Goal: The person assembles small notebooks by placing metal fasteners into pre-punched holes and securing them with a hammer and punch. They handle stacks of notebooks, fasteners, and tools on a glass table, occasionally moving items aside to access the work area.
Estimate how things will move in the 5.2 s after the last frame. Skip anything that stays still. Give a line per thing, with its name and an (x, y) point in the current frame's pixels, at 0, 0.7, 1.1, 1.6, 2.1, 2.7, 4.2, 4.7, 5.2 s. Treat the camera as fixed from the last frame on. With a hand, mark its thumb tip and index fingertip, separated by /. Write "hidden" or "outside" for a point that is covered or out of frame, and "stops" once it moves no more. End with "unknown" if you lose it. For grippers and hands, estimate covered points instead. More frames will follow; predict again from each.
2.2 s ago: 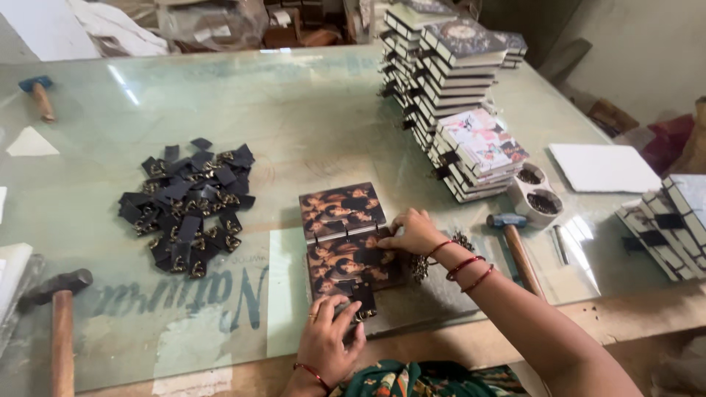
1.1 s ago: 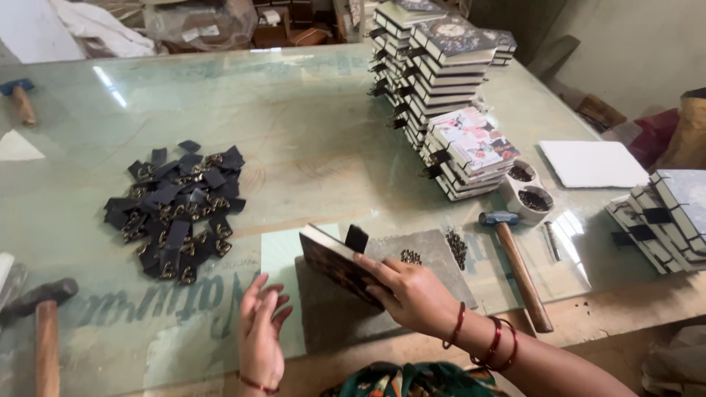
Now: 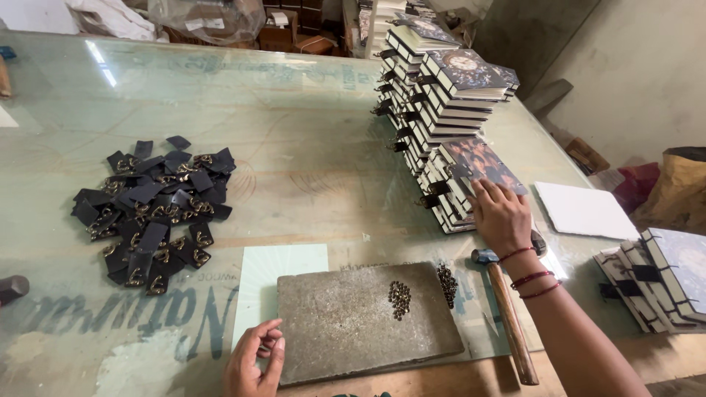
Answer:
dark notebook with faces on the cover: (480, 170) (475, 171) (467, 185) stops
left hand: (279, 342)/(276, 321) (280, 341)/(279, 323) (281, 340)/(280, 323) (267, 339)/(266, 323) (267, 311)/(268, 299) (277, 245)/(277, 239) (236, 229)/(222, 213) (226, 229)/(212, 207) (220, 216)/(219, 215)
right hand: (472, 197)/(474, 182) (466, 208)/(489, 173) (463, 207)/(492, 168) (296, 381)/(296, 368) outside outside unknown

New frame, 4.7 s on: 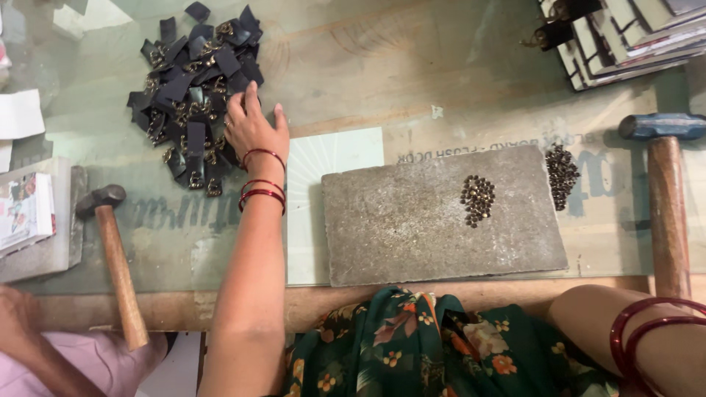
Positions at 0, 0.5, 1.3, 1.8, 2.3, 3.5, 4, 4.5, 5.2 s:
black tab with brass clasp: hidden (233, 95) (376, 212) (379, 224) (375, 221) (292, 185) stops
black tab with brass clasp: hidden hidden hidden hidden hidden (216, 174) (246, 194) (249, 194) (348, 200)
left hand: (278, 109)/(254, 85) (260, 97)/(260, 95) (378, 228)/(364, 197) (387, 221)/(374, 205) (387, 220)/(377, 196) (218, 198)/(201, 178) (250, 195)/(244, 184) (258, 203)/(249, 183) (364, 210)/(359, 170)

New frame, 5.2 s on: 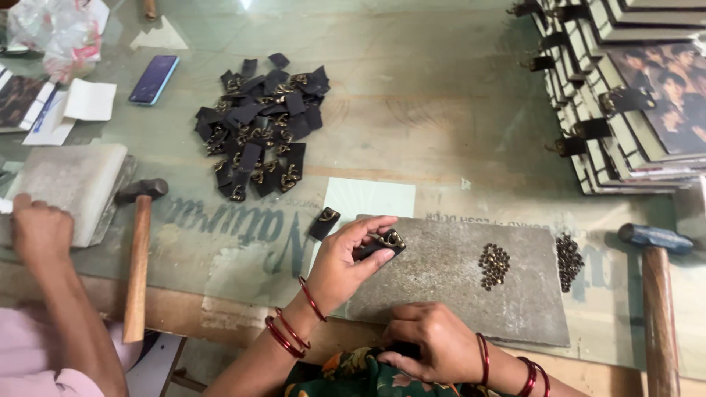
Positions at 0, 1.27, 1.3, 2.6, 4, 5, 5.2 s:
black tab with brass clasp: (323, 223) (323, 223) (323, 223) (328, 204) (361, 252) (427, 341) (427, 347)
black tab with brass clasp: (379, 244) (369, 245) (340, 240) hidden hidden hidden hidden
left hand: (391, 256)/(394, 220) (359, 253)/(361, 246) (343, 245)/(342, 235) (322, 216)/(324, 201) (349, 261)/(341, 238) (405, 353)/(414, 325) (405, 361)/(409, 345)
right hand: (385, 360)/(391, 343) (383, 362)/(390, 345) (383, 362)/(390, 345) (396, 344)/(400, 331) (406, 309)/(410, 287) (441, 333)/(425, 307) (447, 363)/(431, 332)

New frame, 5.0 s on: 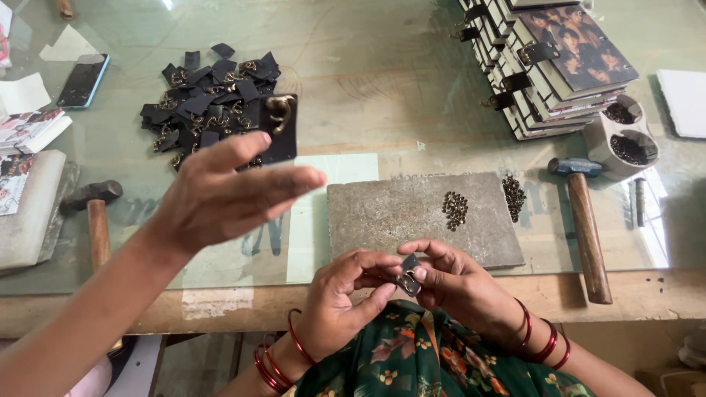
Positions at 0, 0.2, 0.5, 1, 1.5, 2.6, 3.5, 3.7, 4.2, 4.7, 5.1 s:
blue-headed hammer with long wooden handle: (586, 227) (586, 227) (586, 227) (586, 227) (586, 227) (581, 220) (478, 210) (429, 215) (592, 234) (624, 259) (624, 259)
metal punch: (640, 202) (640, 202) (640, 202) (640, 202) (642, 210) (361, 207) (365, 210) (370, 209) (329, 196) (362, 212) (355, 208)
black tab with brass clasp: (409, 276) (411, 277) (409, 285) (361, 230) (361, 208) (368, 214) (359, 204) (356, 203) (364, 208) (366, 215) (353, 238)
left hand: (392, 290)/(396, 263) (393, 296)/(395, 279) (391, 305)/(391, 294) (368, 260)/(374, 249) (369, 243)/(376, 231) (369, 214)/(365, 203) (374, 220)/(372, 210) (377, 218)/(371, 211) (343, 203)/(348, 204) (371, 228)/(364, 209) (370, 230)/(355, 206)
right hand: (420, 271)/(402, 254) (429, 291)/(412, 269) (418, 309)/(417, 288) (602, 215)/(609, 210) (637, 218)/(632, 218) (559, 241)/(587, 213) (489, 244)/(484, 203) (445, 234)/(443, 207) (587, 255)/(610, 231) (546, 235)/(558, 223) (426, 251)/(426, 239)

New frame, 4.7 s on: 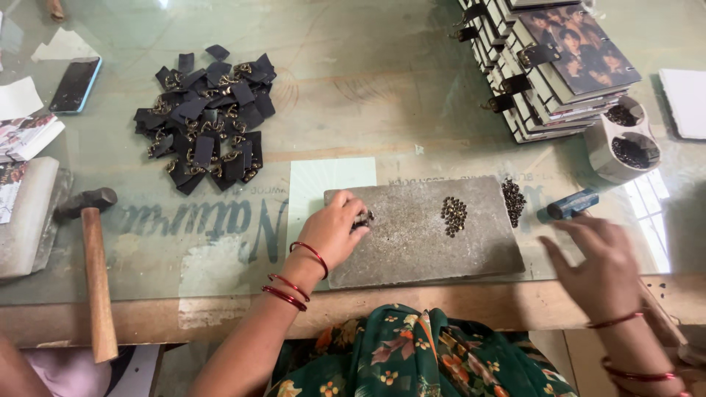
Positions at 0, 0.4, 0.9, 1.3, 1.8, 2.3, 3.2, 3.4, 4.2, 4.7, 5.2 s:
metal punch: (359, 218) (351, 213) (365, 233) (367, 266) (370, 266) (366, 264) (291, 226) (274, 220) (159, 173) (165, 171) (178, 175)
black tab with brass clasp: (363, 219) (350, 242) (380, 260) (415, 271) (407, 289) (401, 290) (330, 233) (311, 223) (198, 177) hidden hidden
black tab with brass clasp: hidden hidden hidden hidden hidden hidden hidden hidden hidden (180, 168) (204, 166)
left hand: (368, 233)/(361, 213) (367, 235)/(352, 210) (395, 244)/(386, 237) (395, 275)/(399, 261) (394, 274)/(395, 274) (384, 266)/(387, 274) (316, 225)/(318, 225) (297, 217)/(299, 217) (183, 165)/(157, 169) (185, 167)/(172, 168) (198, 166)/(195, 165)
right hand: (544, 240)/(558, 228) (423, 258)/(423, 246) (397, 271)/(394, 257) (424, 278)/(421, 278) (418, 292)/(416, 294) (411, 286)/(411, 300) (366, 287)/(365, 280) (370, 286)/(365, 278) (381, 286)/(379, 280) stops

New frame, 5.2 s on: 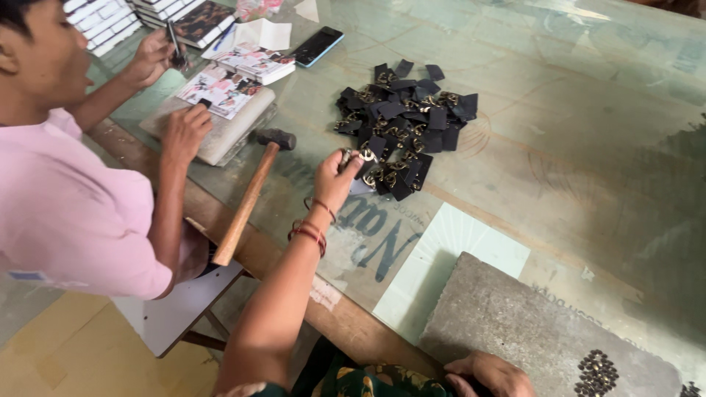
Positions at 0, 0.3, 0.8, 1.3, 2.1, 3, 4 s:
metal punch: (345, 159) (389, 206) (428, 302) (393, 215) (364, 191) (331, 130) (431, 328)
black tab with brass clasp: (365, 162) (415, 214) (452, 324) (419, 221) hidden hidden hidden
black tab with brass clasp: hidden hidden hidden hidden hidden (355, 130) (450, 341)
left hand: (362, 160)/(359, 157) (406, 213)/(405, 206) (442, 316)/(450, 310) (410, 223)/(412, 214) (381, 199)/(366, 183) (356, 130)/(344, 129) (453, 350)/(454, 339)
right hand: (453, 376)/(454, 367) (448, 385)/(450, 379) (470, 363)/(471, 341) (474, 362)/(471, 347) (470, 369)/(468, 353) (470, 371)/(467, 360) (469, 356)/(459, 348)

